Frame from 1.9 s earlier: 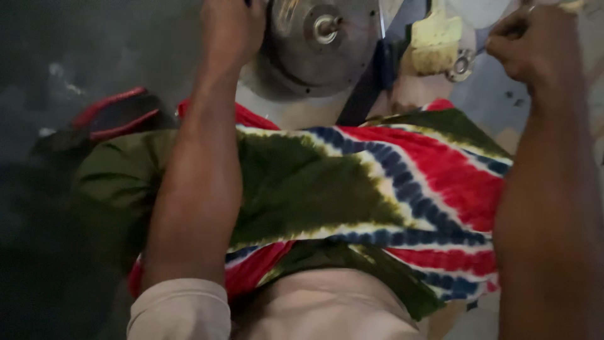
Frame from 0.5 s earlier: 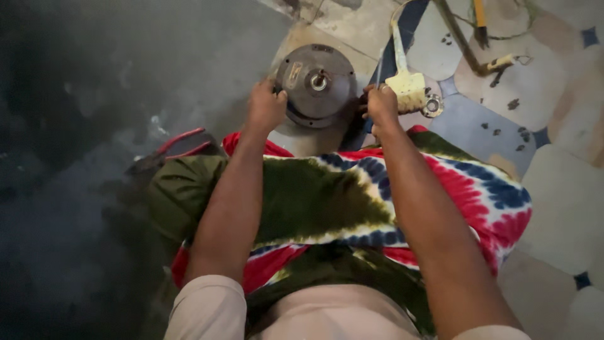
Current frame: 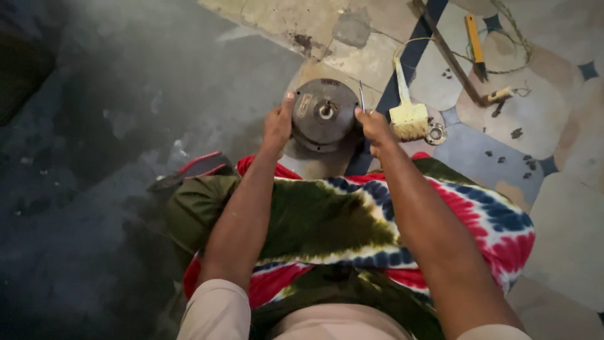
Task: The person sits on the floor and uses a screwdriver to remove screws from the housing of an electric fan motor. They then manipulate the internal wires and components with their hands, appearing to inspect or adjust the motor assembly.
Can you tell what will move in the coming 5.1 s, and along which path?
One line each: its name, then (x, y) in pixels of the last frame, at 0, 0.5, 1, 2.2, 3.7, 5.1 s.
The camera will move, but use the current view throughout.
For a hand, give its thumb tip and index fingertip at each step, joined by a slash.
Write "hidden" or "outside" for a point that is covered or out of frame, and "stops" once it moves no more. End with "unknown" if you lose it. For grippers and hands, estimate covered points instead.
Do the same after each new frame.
round metal fan motor: (325, 113) (328, 105) (320, 115) (314, 122) (319, 123) (325, 127)
blue-handled screwdriver: (363, 106) (370, 97) (357, 130) (412, 145) (392, 133) (404, 158)
left hand: (289, 97)/(293, 114) (287, 89)/(300, 94) (289, 91)/(289, 93) (306, 98)/(296, 81) (322, 106)/(299, 78) (335, 120)/(306, 87)
right hand: (356, 109)/(354, 113) (356, 111)/(366, 104) (340, 144)/(353, 133) (395, 149)/(397, 137) (364, 140)/(357, 139) (389, 147)/(378, 152)

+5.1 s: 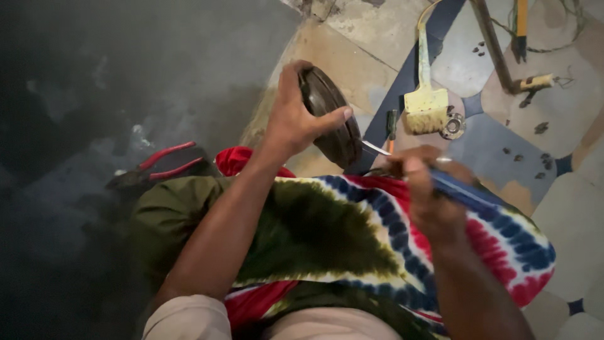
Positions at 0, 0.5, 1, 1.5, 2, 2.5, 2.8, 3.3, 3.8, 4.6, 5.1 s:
round metal fan motor: (330, 115) (338, 131) (347, 128) (349, 119) (350, 122) (344, 131) (329, 130) (329, 130) (329, 130) (331, 107) (325, 103)
blue-handled screwdriver: (439, 181) (440, 153) (444, 144) (436, 134) (204, 93) (204, 93) (204, 93) (100, 88) (394, 71) (491, 99) (480, 103)
left hand: (346, 115)/(309, 66) (354, 159)/(352, 85) (356, 159)/(368, 109) (336, 128)/(353, 107) (335, 128)/(350, 109) (332, 136)/(345, 113) (211, 65)/(202, 56) (103, 75)/(91, 79) (302, 95)/(303, 75) (340, 103)/(306, 65) (321, 91)/(300, 55)
right hand: (418, 162)/(401, 164) (419, 138)/(418, 138) (410, 131)/(409, 130) (398, 129)/(395, 135) (376, 158)/(389, 121) (354, 165)/(363, 117) (356, 172)/(362, 124) (374, 167)/(388, 124) (447, 153)/(458, 113) (495, 102)/(509, 95) (475, 106)/(483, 102)

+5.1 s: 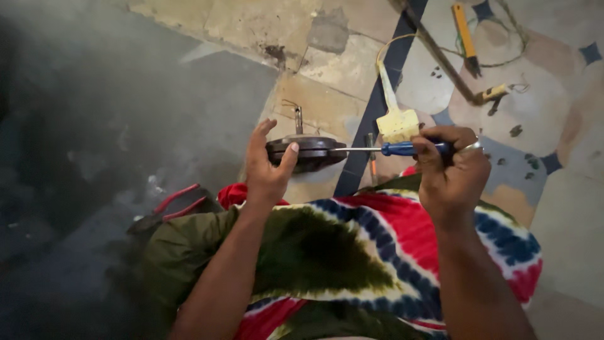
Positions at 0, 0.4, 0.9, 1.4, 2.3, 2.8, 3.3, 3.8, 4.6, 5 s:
round metal fan motor: (307, 153) (305, 156) (306, 162) (289, 153) (293, 154) (287, 154) (284, 146) (281, 145) stops
blue-handled screwdriver: (393, 149) (390, 149) (379, 180) (356, 171) (324, 192) (337, 205) (327, 201) (332, 206) (337, 202) (334, 210)
left hand: (294, 148)/(272, 122) (306, 152)/(274, 124) (304, 158)/(273, 119) (298, 152)/(250, 130) (296, 147)/(262, 123) (263, 136)/(252, 116) (287, 142)/(257, 106) (273, 140)/(252, 114) (291, 147)/(254, 113) (290, 147)/(251, 115)
right hand: (419, 141)/(429, 136) (406, 134)/(413, 133) (392, 165)/(404, 163) (371, 180)/(374, 171) (332, 203)/(333, 184) (349, 225)/(345, 206) (338, 235)/(332, 207) (340, 236)/(339, 213) (342, 218)/(340, 199) (340, 220)/(340, 204)

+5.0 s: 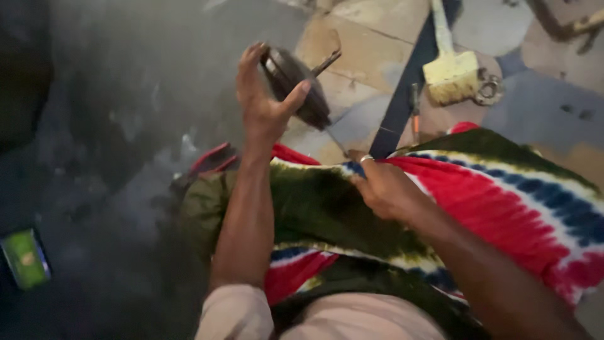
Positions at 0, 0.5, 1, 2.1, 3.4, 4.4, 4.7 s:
round metal fan motor: (295, 87) (300, 91) (296, 91) (289, 92) (279, 91) (278, 95) (285, 90)
blue-handled screwdriver: (350, 159) (369, 150) (364, 149) (348, 155) (328, 157) (343, 148) (347, 143)
left hand: (305, 91)/(261, 55) (310, 100)/(267, 54) (312, 96)/(267, 53) (304, 94)/(251, 54) (277, 88)/(241, 56) (250, 88)/(230, 77) (247, 82)/(242, 78)
right hand: (359, 172)/(360, 155) (366, 166)/(367, 147) (364, 168)/(362, 148) (346, 169)/(350, 154) (331, 168)/(331, 148) (344, 157)/(346, 149) (348, 153)/(347, 141)

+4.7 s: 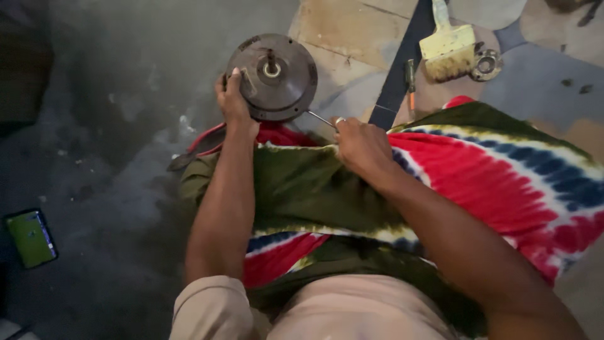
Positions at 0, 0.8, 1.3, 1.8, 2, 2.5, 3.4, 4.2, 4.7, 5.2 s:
round metal fan motor: (273, 77) (269, 80) (269, 76) (276, 75) (276, 82) (272, 79) (275, 79) (288, 77) stops
blue-handled screwdriver: (334, 127) (328, 124) (333, 112) (350, 123) (374, 90) (365, 89) (325, 80) (364, 84) (361, 112) (360, 109)
left hand: (234, 69)/(229, 67) (234, 84)/(225, 82) (242, 79)/(228, 74) (225, 51)/(227, 45) (242, 91)/(234, 90) (220, 71)/(212, 57) (231, 71)/(231, 73) (258, 55)/(244, 45) stops
right hand: (336, 136)/(334, 125) (328, 125)/(341, 129) (334, 116)/(345, 115) (351, 123)/(366, 122) (370, 100)/(379, 96) (363, 94)/(366, 87) (321, 97)/(314, 78) (359, 98)/(364, 92) (363, 118)/(366, 111) (364, 116)/(366, 109)

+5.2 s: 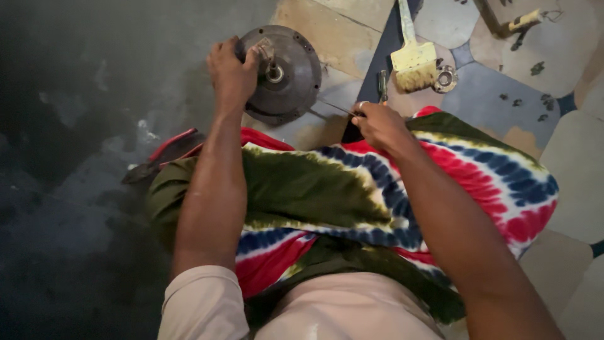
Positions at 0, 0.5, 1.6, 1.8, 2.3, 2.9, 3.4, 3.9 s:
blue-handled screwdriver: (349, 112) (349, 111) (353, 109) (353, 107) (357, 99) (359, 101) (363, 94) (358, 96)
left hand: (253, 50)/(234, 37) (251, 49)/(233, 36) (248, 55)/(233, 31) (258, 72)/(246, 40) (283, 75)/(274, 65) (281, 69)/(273, 62) (266, 76)/(260, 52) (248, 69)/(243, 71)
right hand: (354, 119)/(354, 113) (353, 118)/(352, 112) (353, 115)/(354, 110) (357, 114)/(357, 111) (359, 107)/(358, 103) (361, 107)/(361, 104) (367, 98)/(363, 94) (359, 101)/(355, 96)

